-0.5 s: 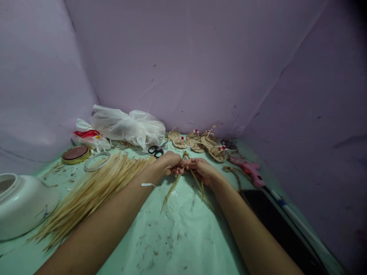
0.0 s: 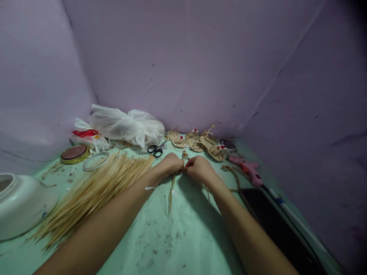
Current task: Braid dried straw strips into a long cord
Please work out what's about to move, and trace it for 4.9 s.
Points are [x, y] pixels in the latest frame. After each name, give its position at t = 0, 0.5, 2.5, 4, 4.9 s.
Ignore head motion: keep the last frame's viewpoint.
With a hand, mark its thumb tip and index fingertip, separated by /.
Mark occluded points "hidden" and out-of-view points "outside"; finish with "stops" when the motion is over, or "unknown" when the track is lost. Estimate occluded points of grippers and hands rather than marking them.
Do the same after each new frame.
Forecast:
left hand: [182, 171]/[182, 170] [182, 168]/[179, 167] [185, 168]/[184, 171] [178, 172]/[177, 173] [180, 162]/[181, 166]

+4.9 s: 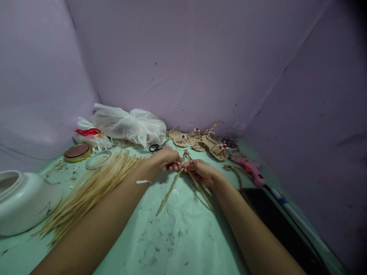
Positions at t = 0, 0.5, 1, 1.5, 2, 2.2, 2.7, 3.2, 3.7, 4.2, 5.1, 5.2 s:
left hand: [182, 161]/[183, 165] [186, 172]/[182, 173] [181, 170]/[181, 171] [182, 170]/[181, 170] [181, 175]/[179, 175] [187, 179]/[185, 172] [183, 168]/[185, 170] [186, 175]/[184, 176] [185, 175]/[183, 175] [187, 174]/[181, 175] [187, 186]/[187, 180] [184, 178]/[183, 176]
right hand: [184, 169]/[186, 169] [186, 174]/[186, 174] [183, 173]/[185, 173] [183, 170]/[183, 170] [184, 172]/[185, 173] [184, 171]/[185, 171] [185, 172]/[188, 174] [187, 177]/[186, 177] [186, 178]/[186, 180] [186, 172]/[186, 173] stops

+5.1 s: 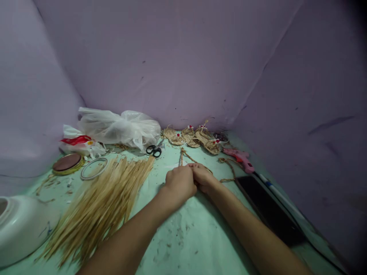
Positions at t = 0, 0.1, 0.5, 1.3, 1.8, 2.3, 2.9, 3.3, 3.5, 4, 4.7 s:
braided straw cord: [181, 162] [183, 163] [183, 168] [184, 170] [183, 170] [181, 167] [182, 170] stops
left hand: [189, 184]/[188, 177] [185, 176]/[184, 175] [184, 173]/[183, 175] [184, 174]/[180, 174] [183, 174]/[180, 174] [178, 175]/[177, 175] [183, 175]/[179, 176] [178, 175]/[177, 177] [161, 160]/[160, 161] [143, 165]/[145, 164] unknown
right hand: [184, 172]/[187, 172] [184, 171]/[187, 173] [184, 174]/[184, 174] [187, 173]/[186, 172] [187, 174]/[188, 176] [180, 181]/[179, 181] [183, 175]/[185, 175] stops

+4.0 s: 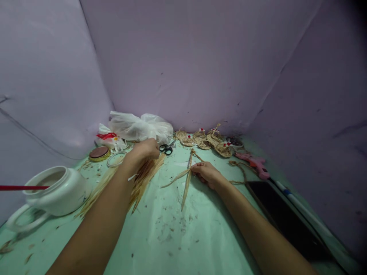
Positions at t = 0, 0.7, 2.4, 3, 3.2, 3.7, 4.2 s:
dried straw strip: hidden hidden hidden [188, 208] [197, 209] [213, 214] [214, 213]
right hand: [190, 170]/[193, 172] [191, 170]/[193, 172] [192, 170]/[192, 172] [193, 169]/[193, 169] [193, 169]/[193, 171] [194, 170]/[192, 172] [196, 176]/[194, 177]

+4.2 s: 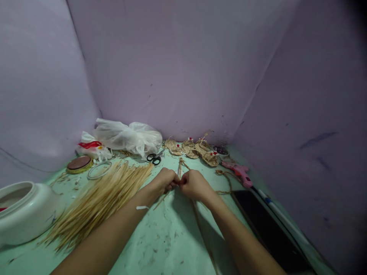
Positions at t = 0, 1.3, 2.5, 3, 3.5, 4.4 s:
braided straw cord: [179, 174] [178, 170] [176, 176] [176, 177] [175, 181] [176, 181]
dried straw strip: [201, 228] [204, 232] [182, 234] [149, 217] [158, 231] [159, 229]
right hand: [183, 187]/[181, 189] [179, 184]/[178, 184] [177, 187]/[175, 191] [177, 182]/[176, 182] [177, 184]/[179, 186] [177, 184]/[179, 187]

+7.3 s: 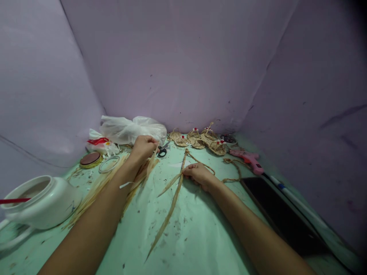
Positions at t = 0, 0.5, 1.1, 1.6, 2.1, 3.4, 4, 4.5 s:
dried straw strip: [169, 215] [168, 217] [168, 217] [168, 217] [168, 217] [163, 213] [160, 211] [159, 210]
dried straw strip: [147, 170] [154, 194] [154, 195] [159, 199] [163, 194] [214, 198] [215, 199] [203, 206]
left hand: [158, 145]/[160, 146] [175, 172]/[175, 174] [173, 169]/[174, 170] [176, 173]/[177, 175] [178, 172]/[177, 174] [183, 174]/[181, 175] stops

